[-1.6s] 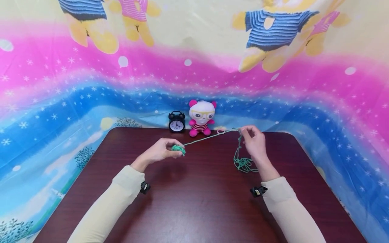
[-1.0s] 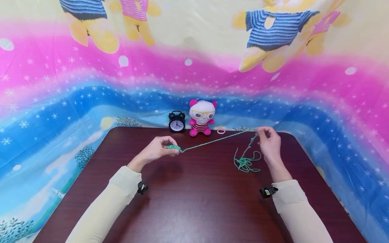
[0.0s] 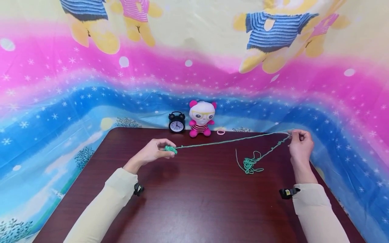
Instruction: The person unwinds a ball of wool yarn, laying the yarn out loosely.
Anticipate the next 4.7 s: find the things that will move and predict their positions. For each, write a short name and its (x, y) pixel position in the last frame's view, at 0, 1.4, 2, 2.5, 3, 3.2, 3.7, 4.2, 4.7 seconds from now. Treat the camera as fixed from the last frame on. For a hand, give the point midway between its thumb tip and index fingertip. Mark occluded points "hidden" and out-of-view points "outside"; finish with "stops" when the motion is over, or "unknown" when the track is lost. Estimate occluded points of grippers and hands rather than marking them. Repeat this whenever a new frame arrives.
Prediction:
green wool yarn ball: (171, 150) (175, 148) (175, 149) (176, 150) (177, 150) (178, 151) (180, 152) (177, 150) (175, 150)
left hand: (176, 152) (180, 150) (181, 151) (181, 152) (183, 153) (184, 153) (186, 155) (185, 153) (181, 152)
right hand: (296, 131) (259, 147) (234, 149) (215, 152) (204, 153) (200, 154) (192, 155) (198, 151) (216, 141)

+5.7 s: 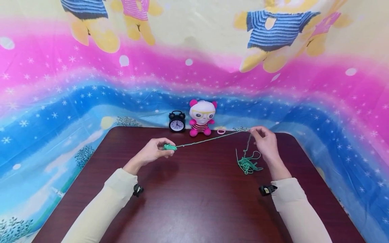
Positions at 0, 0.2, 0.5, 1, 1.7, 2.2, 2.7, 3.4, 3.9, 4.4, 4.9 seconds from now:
green wool yarn ball: (170, 147) (170, 147) (169, 148) (169, 149) (172, 148) (174, 148) (175, 148) (177, 150) (177, 151) (178, 152) (180, 153)
left hand: (176, 150) (176, 149) (175, 151) (174, 152) (176, 149) (177, 149) (179, 148) (180, 150) (181, 150) (182, 151) (183, 153)
right hand: (253, 129) (261, 129) (271, 128) (284, 130) (277, 142) (267, 153) (259, 151) (234, 151) (218, 153) (204, 153) (195, 157)

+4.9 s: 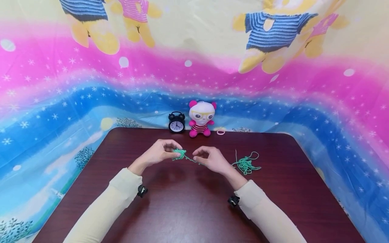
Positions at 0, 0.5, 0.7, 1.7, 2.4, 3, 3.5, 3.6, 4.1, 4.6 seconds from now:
green wool yarn ball: (180, 154) (181, 155) (181, 155) (174, 152) (174, 154) (171, 156) (169, 155) (170, 156) (172, 155) (175, 153)
left hand: (183, 154) (184, 154) (183, 155) (180, 156) (178, 154) stops
right hand: (195, 158) (189, 159) (190, 159) (216, 136) (240, 127) (262, 124) (285, 124) (289, 125) (286, 133) (275, 146)

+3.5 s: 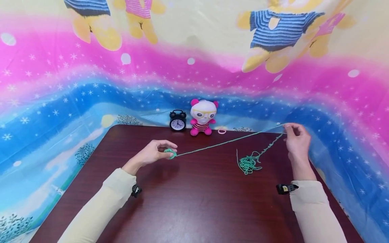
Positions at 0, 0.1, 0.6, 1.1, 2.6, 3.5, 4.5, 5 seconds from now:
green wool yarn ball: (171, 153) (171, 155) (173, 154) (176, 152) (177, 149) (180, 151) (183, 153) (180, 155)
left hand: (177, 152) (177, 154) (176, 155) (178, 153) (180, 150) (183, 151) stops
right hand: (288, 125) (292, 126) (289, 133) (277, 147) (232, 150) (203, 155) (195, 158) (208, 144)

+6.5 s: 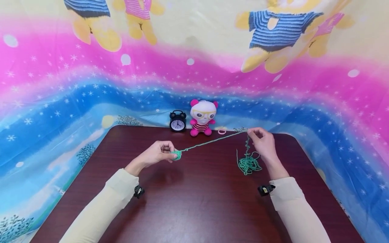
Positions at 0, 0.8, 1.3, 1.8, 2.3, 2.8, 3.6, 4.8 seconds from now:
right hand: (250, 131) (278, 130) (282, 137) (271, 150) (262, 150) (248, 149) (215, 153) (190, 157)

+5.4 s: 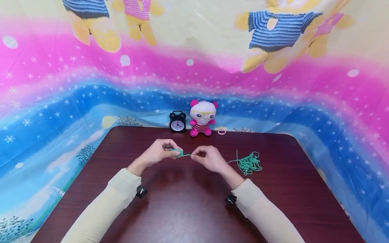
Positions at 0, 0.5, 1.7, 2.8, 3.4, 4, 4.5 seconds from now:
right hand: (193, 157) (209, 147) (248, 131) (284, 131) (278, 142) (268, 154) (258, 149)

